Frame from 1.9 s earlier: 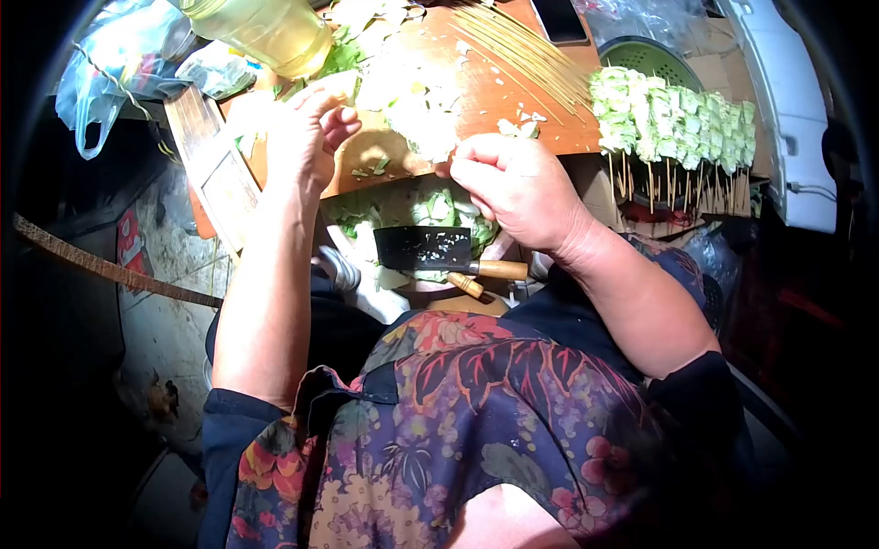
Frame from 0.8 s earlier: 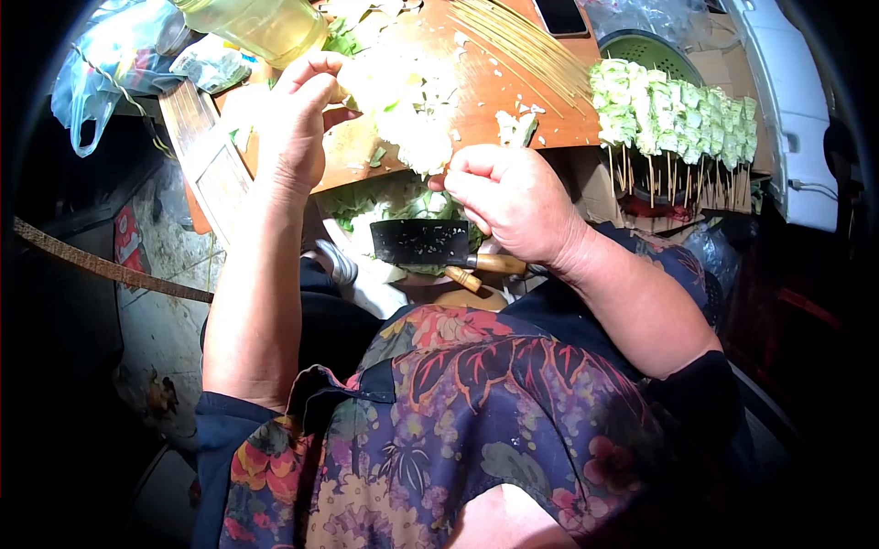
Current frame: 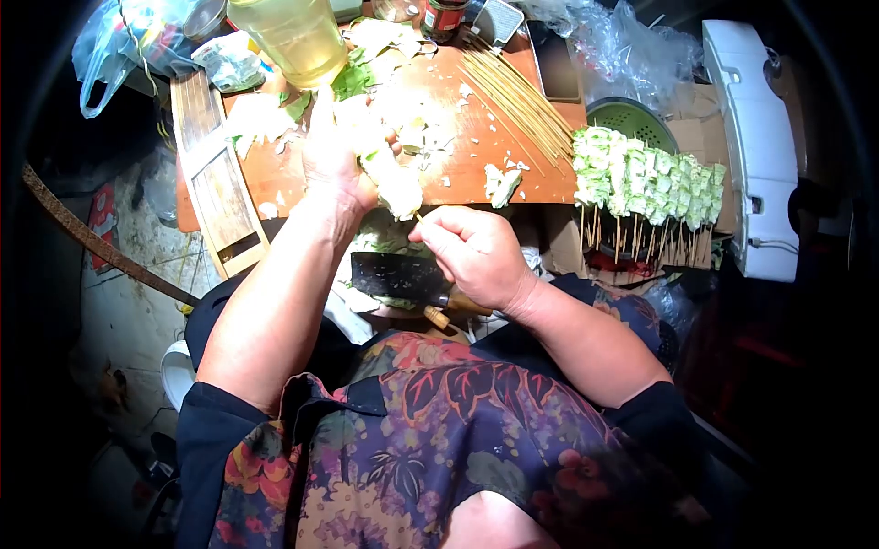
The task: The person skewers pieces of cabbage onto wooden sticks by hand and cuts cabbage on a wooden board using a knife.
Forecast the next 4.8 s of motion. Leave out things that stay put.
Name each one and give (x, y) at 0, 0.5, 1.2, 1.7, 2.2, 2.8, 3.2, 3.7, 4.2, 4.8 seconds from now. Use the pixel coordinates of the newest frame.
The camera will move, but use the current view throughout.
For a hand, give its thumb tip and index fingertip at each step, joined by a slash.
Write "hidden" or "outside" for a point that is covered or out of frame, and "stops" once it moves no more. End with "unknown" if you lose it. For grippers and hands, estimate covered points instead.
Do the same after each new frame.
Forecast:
wooden skewer with cabbage pieces: (380, 165) (388, 173) (589, 111) (712, 201) (711, 198) (713, 196) (713, 196) (713, 196) hidden hidden
left hand: (323, 88)/(366, 98) (333, 95)/(379, 107) (410, 100)/(412, 114) (443, 143)/(446, 140) (437, 151)/(441, 148) (377, 110)/(375, 102) (383, 114)/(373, 100) (389, 122)/(383, 106) (419, 114)/(397, 104) (430, 119)/(425, 98)
right hand: (425, 230)/(416, 241) (418, 225)/(404, 240) (578, 186)/(558, 182) (705, 236)/(703, 236) (707, 238)/(703, 235) (693, 217)/(695, 209) (533, 209)/(534, 194) (525, 178)/(527, 170) (531, 155)/(529, 151) (524, 152)/(526, 150)

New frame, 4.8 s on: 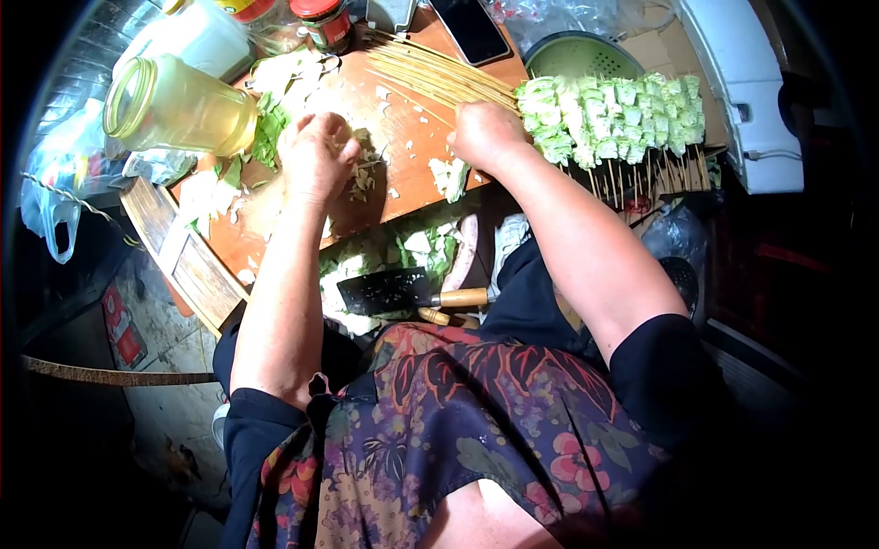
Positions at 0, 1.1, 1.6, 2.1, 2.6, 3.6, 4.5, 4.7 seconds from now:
wooden skewer with cabbage pieces: (426, 102) (328, 161) (330, 164) (333, 163) (352, 133) (346, 158) (327, 175) (325, 174)
small cabbage piece: (324, 107) (252, 114) (258, 112) (282, 110) hidden hidden hidden hidden
small cabbage piece: hidden hidden hidden hidden hidden (368, 186) (260, 121) (257, 119)
left hand: (350, 141)/(337, 123) (246, 125)/(245, 113) (252, 122)/(248, 107) (282, 123)/(268, 104) (316, 138)/(318, 113) (365, 200)/(349, 183) (249, 129)/(250, 118) (253, 126)/(241, 118)
right hand: (462, 135)/(465, 130) (389, 193)/(397, 191) (390, 195)/(399, 196) (377, 194)/(389, 199) (385, 144)/(395, 154) (376, 178)/(387, 181) (379, 198)/(386, 205) (372, 202)/(386, 208)

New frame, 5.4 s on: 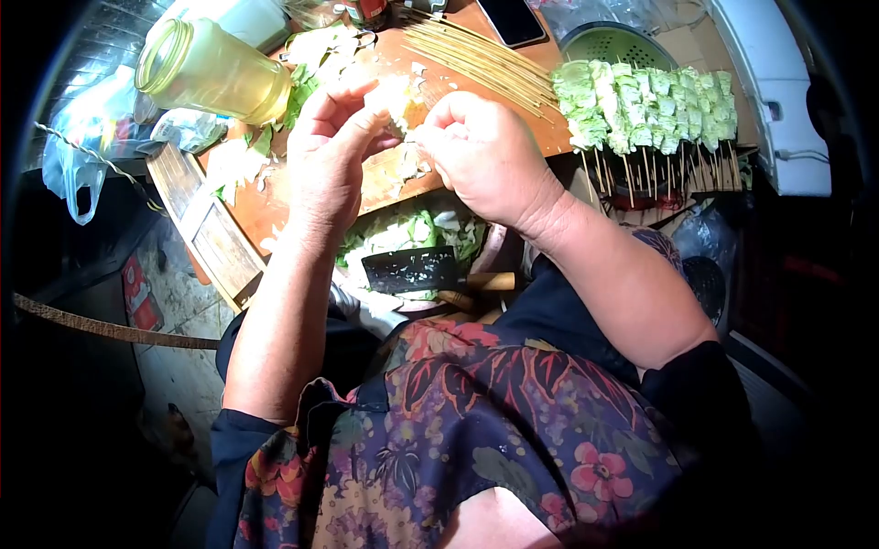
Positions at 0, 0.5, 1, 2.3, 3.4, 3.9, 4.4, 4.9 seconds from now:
wooden skewer with cabbage pieces: (387, 107) (391, 96) (391, 101) (361, 134) (386, 88) (469, 56) (472, 56) (495, 90)
small cabbage chunk: hidden hidden hidden hidden hidden (487, 154) (487, 154) (492, 177)
small cabbage piece: hidden hidden (353, 122) (305, 83) hidden hidden hidden hidden
pile of cabbage scraps: (366, 135) (366, 135) (366, 135) (366, 135) (366, 135) (415, 137) (467, 225) hidden
left hand: (372, 106)/(373, 83) (339, 113)/(332, 108) (360, 131)/(340, 126) (301, 93)/(291, 79) (306, 108)/(300, 98) (412, 105)/(386, 74) (461, 233)/(481, 210) (488, 198)/(495, 183)
right hand: (421, 132)/(432, 144) (433, 123)/(439, 140) (429, 129)/(438, 144) (406, 166)/(415, 173) (433, 116)/(437, 127) (504, 85)/(495, 96) (502, 83)/(498, 95) (524, 120)/(525, 127)

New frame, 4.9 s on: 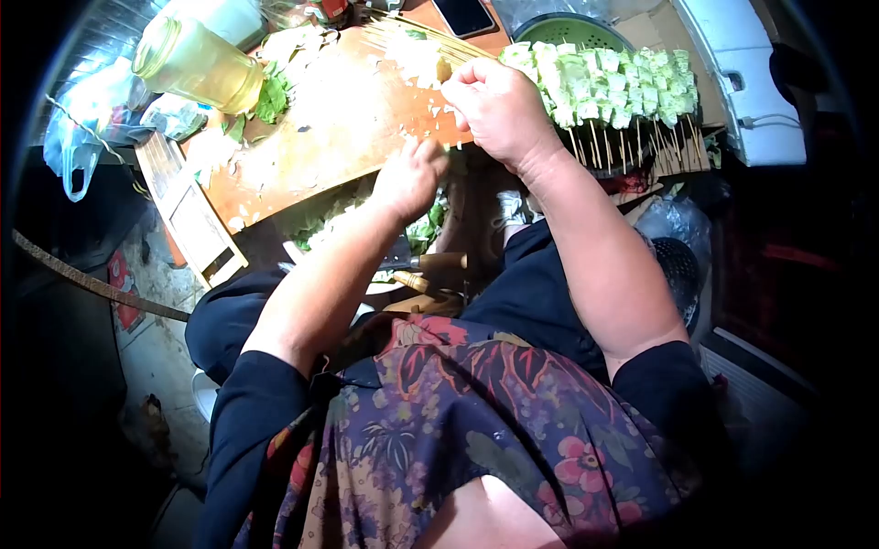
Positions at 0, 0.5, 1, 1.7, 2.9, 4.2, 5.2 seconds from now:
wooden skewer with cabbage pieces: (419, 60) (436, 93) (441, 83) (434, 94) hidden hidden hidden
whole head of cabbage: hidden hidden hidden hidden (309, 485) (342, 456) (347, 434)
large clear plastic bag: hidden hidden (315, 468) (343, 444) (319, 458) (313, 452) (313, 452)
left hand: (436, 176)/(444, 162) (398, 312)/(401, 285) (256, 471)/(252, 468) (388, 425)/(365, 422) (305, 426)/(302, 416) (348, 456)/(343, 466) (374, 449)/(349, 443)
right hand: (447, 83)/(450, 92) (457, 116)/(459, 114) (434, 143)/(431, 126) (426, 200)/(424, 177) (398, 225)/(393, 208) (399, 231)/(395, 215) (409, 254)/(410, 243)

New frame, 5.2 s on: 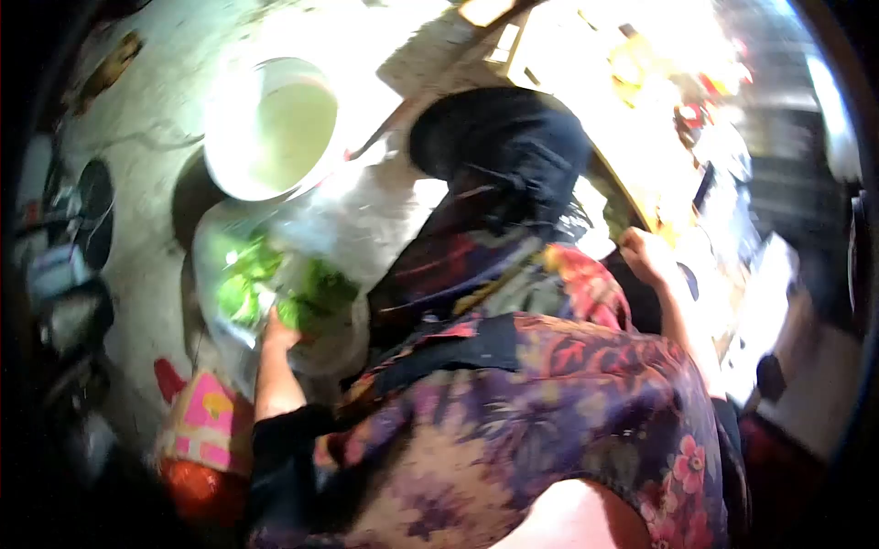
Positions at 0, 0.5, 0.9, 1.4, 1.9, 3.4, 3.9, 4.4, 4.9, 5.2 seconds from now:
cleaver with wooden handle: hidden (573, 216) (576, 218) (574, 219) (634, 213) (643, 148) (613, 113) (619, 140) (612, 144) (626, 161)
whole head of cabbage: (293, 295) (307, 295) (279, 311) (260, 215) (706, 158) (666, 147) (658, 139) (658, 149) (650, 137) (652, 136)
left hand: (298, 336)/(273, 305) (287, 318)/(282, 295) (262, 327)/(255, 305) (252, 250)/(256, 204) (667, 148)/(659, 101) (655, 136)/(633, 91) (643, 135)/(622, 94) (635, 131)/(633, 91) (628, 114)/(614, 80) (632, 111)/(617, 87)
right hand: (627, 249)/(626, 245) (621, 257)/(619, 246) (594, 267)/(590, 260) (574, 272)/(571, 267) (636, 274)/(639, 252) (667, 220)/(660, 199) (633, 168)/(626, 159) (639, 192)/(630, 188) (634, 201)/(631, 185) (646, 206)/(645, 192)

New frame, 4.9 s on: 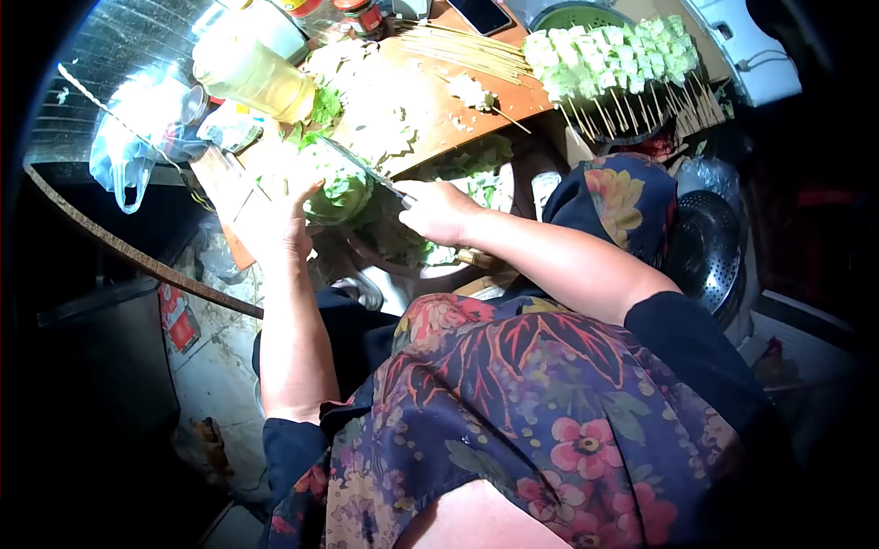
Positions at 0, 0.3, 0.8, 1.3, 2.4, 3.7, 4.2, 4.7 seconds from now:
cleaver with wooden handle: (365, 169) (394, 146) (434, 193) (408, 133) (393, 122) stops
whole head of cabbage: (328, 181) (322, 195) (324, 207) (383, 226) (412, 281) (408, 234) (422, 208) (427, 200)
green outer cabbage leaves: hidden hidden hidden (349, 180) (423, 206) (421, 279) stops
left hand: (312, 184)/(288, 167) (307, 181)/(292, 171) (311, 204)/(310, 198) (351, 236)/(360, 196) (366, 320)/(389, 263) (414, 286)/(359, 233) (385, 281)/(354, 228) (377, 262)/(350, 224)
right hand: (406, 214)/(397, 192) (423, 189)/(415, 167) (471, 244)/(456, 225) (435, 174)/(433, 148) (437, 217)/(425, 188) (441, 219)/(425, 214) (466, 201)/(429, 207) (470, 200)/(437, 198)

